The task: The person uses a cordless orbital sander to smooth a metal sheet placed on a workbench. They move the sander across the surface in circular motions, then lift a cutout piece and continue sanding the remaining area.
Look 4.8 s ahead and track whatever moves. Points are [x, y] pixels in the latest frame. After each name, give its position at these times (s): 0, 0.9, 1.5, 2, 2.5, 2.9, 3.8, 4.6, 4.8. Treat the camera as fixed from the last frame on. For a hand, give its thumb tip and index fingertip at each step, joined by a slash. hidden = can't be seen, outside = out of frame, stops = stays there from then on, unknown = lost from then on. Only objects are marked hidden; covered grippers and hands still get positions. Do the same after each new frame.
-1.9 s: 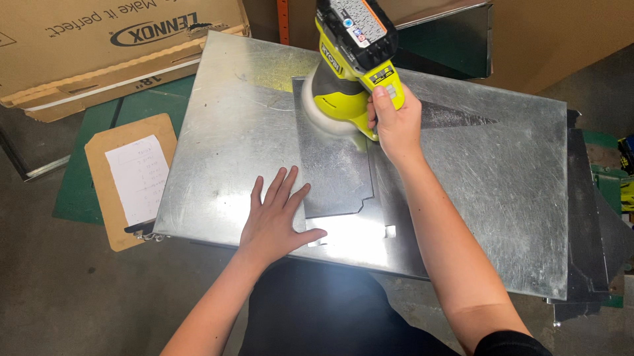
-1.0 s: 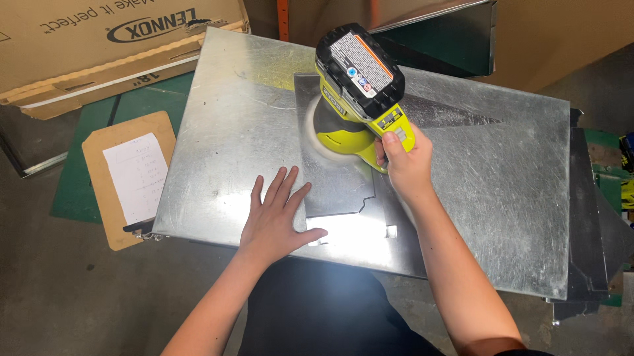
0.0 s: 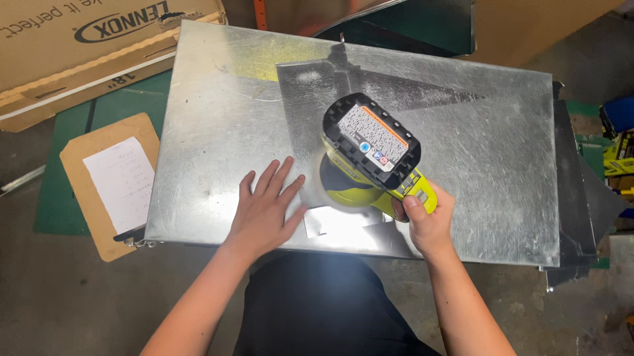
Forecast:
lime green Ryobi cordless sander: [369, 161] [373, 160] [352, 107] [320, 67] [308, 57] [334, 57] [402, 55] [467, 61] [477, 59]
left hand: [314, 210]/[301, 176] [283, 186]/[300, 173] [316, 213]/[297, 170] stops
right hand: [404, 193]/[399, 200] [401, 200]/[396, 208] [379, 143]/[376, 156] [346, 91]/[343, 108] [329, 83]/[331, 93] [357, 81]/[356, 93] [426, 76]/[416, 93] [491, 85]/[476, 100] [505, 83]/[488, 98]

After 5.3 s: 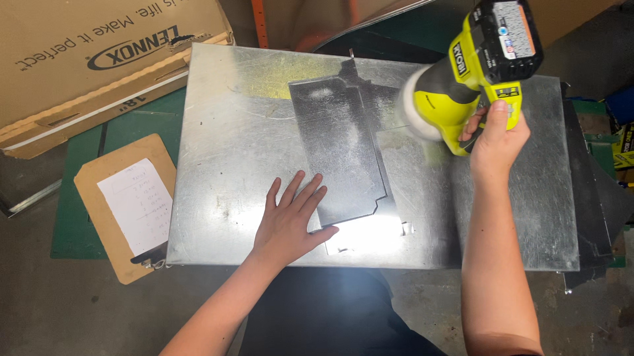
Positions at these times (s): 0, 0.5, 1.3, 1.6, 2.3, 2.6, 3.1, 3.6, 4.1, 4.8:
lime green Ryobi cordless sander: [473, 76] [401, 69] [344, 86] [350, 104] [393, 156] [404, 175] [394, 193] [374, 159] [361, 104] [329, 77]
left hand: [336, 228]/[324, 189] [337, 229]/[323, 190] [336, 229]/[321, 190] [337, 231]/[308, 181] [337, 234]/[302, 178] [337, 237]/[303, 178] [336, 245]/[300, 183] [336, 243]/[299, 183] [334, 243]/[307, 186] [330, 241]/[323, 201]
right hand: [500, 100]/[485, 114] [431, 86]/[420, 102] [373, 111]/[370, 123] [380, 137]/[378, 146] [416, 198]/[410, 199] [429, 219]/[420, 219] [418, 239]/[412, 238] [399, 201]/[395, 205] [385, 134]/[381, 146] [356, 93]/[354, 106]

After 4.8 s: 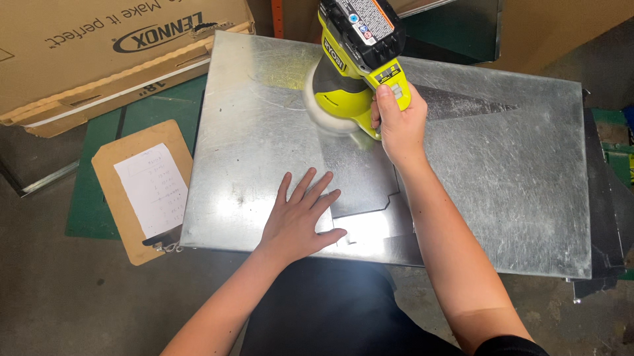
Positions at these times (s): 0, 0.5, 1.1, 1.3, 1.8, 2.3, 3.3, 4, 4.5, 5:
lime green Ryobi cordless sander: [355, 67] [394, 71] [458, 72] [479, 74] [524, 81] [533, 84] [423, 67] [389, 98] [393, 142] [412, 169]
left hand: [344, 232]/[338, 192] [349, 232]/[340, 193] [350, 232]/[341, 193] [353, 231]/[343, 193] [352, 230]/[346, 192] [352, 229]/[346, 192] [353, 231]/[343, 193] [353, 231]/[342, 192] [348, 233]/[324, 190] [350, 235]/[319, 174]
right hand: [382, 84]/[378, 97] [422, 93]/[414, 107] [489, 95]/[473, 108] [509, 95]/[490, 109] [554, 103]/[533, 118] [561, 108]/[539, 122] [447, 87]/[438, 102] [412, 134]/[411, 146] [412, 183]/[409, 186] [431, 214]/[420, 216]

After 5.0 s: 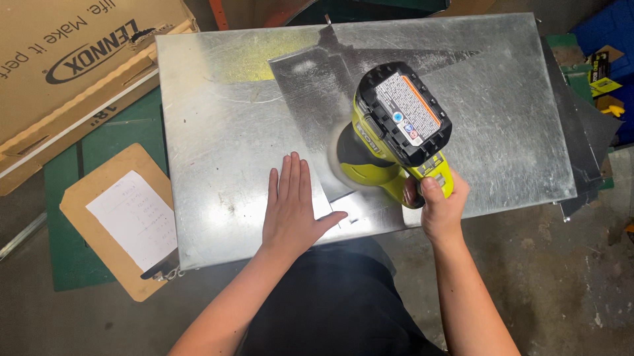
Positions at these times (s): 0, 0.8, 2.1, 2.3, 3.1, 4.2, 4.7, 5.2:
lime green Ryobi cordless sander: [394, 135] [367, 120] [334, 56] [349, 52] [429, 29] [468, 19] [399, 30] [355, 33]
left hand: [349, 215]/[304, 163] [351, 218]/[301, 163] [352, 219]/[322, 171] stops
right hand: [422, 175]/[411, 179] [399, 153]/[396, 160] [362, 64]/[363, 81] [378, 63]/[377, 80] [459, 44]/[446, 62] [500, 37]/[483, 55] [434, 39]/[422, 59] [385, 41]/[380, 61]

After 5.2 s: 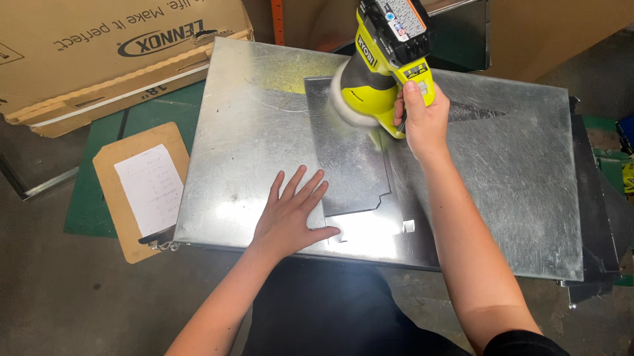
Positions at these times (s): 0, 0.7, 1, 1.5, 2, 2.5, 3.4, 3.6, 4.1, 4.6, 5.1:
lime green Ryobi cordless sander: [383, 67] [375, 111] [380, 139] [387, 190] [390, 185] [373, 147] [349, 74] [346, 67] [375, 65] [428, 66] [482, 76]
left hand: [343, 232]/[326, 184] [344, 232]/[311, 173] stops
right hand: [409, 79]/[402, 96] [401, 143]/[396, 155] [407, 171]/[402, 183] [418, 228]/[416, 233] [420, 223]/[415, 228] [399, 181]/[397, 191] [356, 100]/[367, 106] [353, 92]/[367, 96] [381, 87]/[394, 94] [434, 92]/[443, 97] [486, 99]/[496, 104]

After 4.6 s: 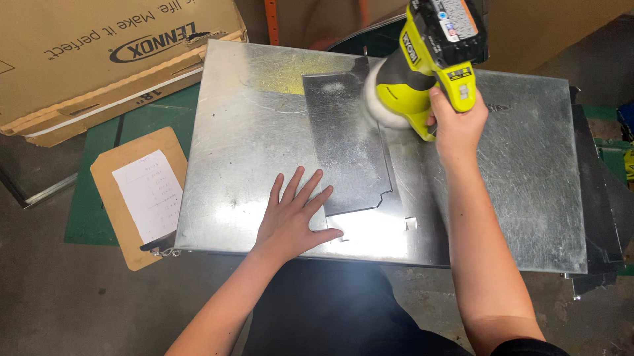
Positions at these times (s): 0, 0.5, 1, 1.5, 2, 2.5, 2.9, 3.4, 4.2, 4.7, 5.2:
lime green Ryobi cordless sander: [426, 62] [481, 70] [515, 78] [518, 78] [477, 73] [435, 73] [479, 101] [594, 184] [603, 192] stops
sheet metal cutout with pointed arm: [356, 144] [356, 144] [356, 144] [356, 144] [356, 144] [356, 144] [356, 144] [357, 145] [364, 193] [411, 123] hidden
left hand: [345, 235]/[331, 190] [343, 234]/[334, 187] [343, 234]/[334, 187] [343, 234]/[335, 187] [343, 234]/[333, 188] [348, 235]/[333, 190] [347, 235]/[332, 192] [353, 238]/[347, 202] [356, 290]/[358, 275] [458, 151]/[461, 169] unknown
right hand: [432, 89]/[442, 93] [486, 94]/[497, 98] [564, 99]/[519, 111] [562, 101]/[525, 112] [521, 95]/[492, 106] [478, 90]/[450, 104] [529, 132]/[488, 143] outside/[607, 239] outside/[611, 236] outside/[602, 233] [633, 240]/[600, 231]

